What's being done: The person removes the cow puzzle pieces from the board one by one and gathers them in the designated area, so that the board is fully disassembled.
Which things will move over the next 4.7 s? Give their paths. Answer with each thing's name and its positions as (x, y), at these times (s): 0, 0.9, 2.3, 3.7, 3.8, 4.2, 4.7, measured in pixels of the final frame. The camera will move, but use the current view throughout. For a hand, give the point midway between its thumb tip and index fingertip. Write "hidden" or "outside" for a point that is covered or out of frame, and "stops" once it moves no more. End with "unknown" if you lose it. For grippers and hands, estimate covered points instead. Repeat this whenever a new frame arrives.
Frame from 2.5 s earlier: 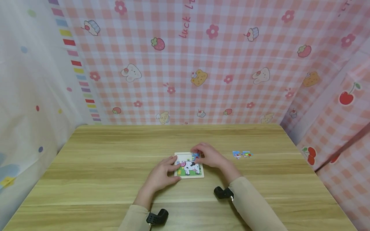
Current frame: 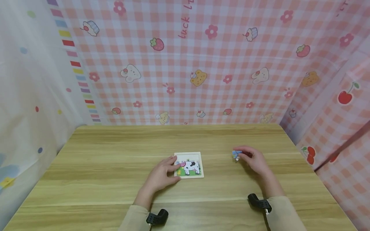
blue sky corner puzzle piece: (236, 155) (256, 155) stops
left hand: (180, 169) (180, 169) (180, 169) (180, 165) (179, 165) (179, 161) unknown
right hand: (233, 149) (251, 149) (252, 149) (207, 151) (203, 152) (190, 156) (185, 159)

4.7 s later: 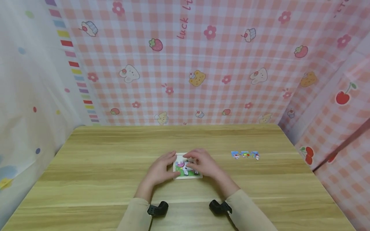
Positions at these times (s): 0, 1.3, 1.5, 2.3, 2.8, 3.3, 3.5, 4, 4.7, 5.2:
pink cow head puzzle piece: (180, 166) (180, 165) (180, 165) (180, 164) (181, 164) (181, 164) (181, 164) (189, 163) (218, 166) (235, 164)
right hand: (184, 159) (178, 162) (178, 162) (179, 162) (179, 161) (180, 161) (180, 161) (190, 160) (215, 163) (231, 161)

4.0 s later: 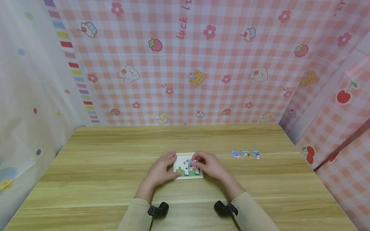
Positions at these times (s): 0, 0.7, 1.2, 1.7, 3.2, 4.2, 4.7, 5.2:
pink cow head puzzle piece: (189, 164) (218, 166) (236, 164) (239, 164) stops
right hand: (190, 161) (215, 163) (231, 161) (235, 160) (235, 156) (195, 162) (188, 163) (184, 164)

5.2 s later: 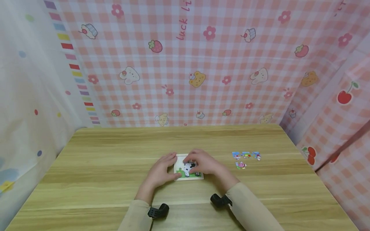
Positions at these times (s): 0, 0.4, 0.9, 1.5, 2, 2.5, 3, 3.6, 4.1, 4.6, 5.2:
white cow body puzzle piece: (188, 166) (188, 166) (188, 166) (188, 166) (187, 165) (187, 165) (187, 164) (191, 163) (204, 163) (224, 163) (250, 162)
right hand: (185, 165) (185, 165) (185, 165) (184, 164) (184, 164) (184, 161) (184, 160) (188, 158) (201, 157) (221, 156) (245, 156)

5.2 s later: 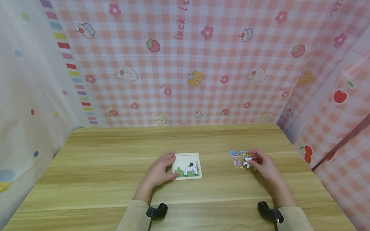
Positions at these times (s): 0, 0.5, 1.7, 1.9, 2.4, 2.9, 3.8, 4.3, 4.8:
right hand: (243, 155) (246, 158) (241, 156) (231, 156) (207, 159) (195, 160) (191, 163) stops

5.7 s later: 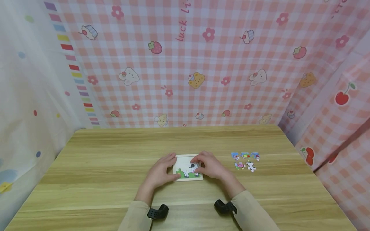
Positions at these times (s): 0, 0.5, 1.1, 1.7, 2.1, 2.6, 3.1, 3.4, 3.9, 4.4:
black-spotted cow rump puzzle piece: (195, 166) (195, 166) (195, 166) (196, 166) (197, 164) (210, 162) (228, 160) (240, 161) (252, 162) (260, 165)
right hand: (191, 164) (191, 164) (193, 164) (194, 163) (196, 161) (208, 158) (225, 155) (237, 156) (250, 156) (256, 159)

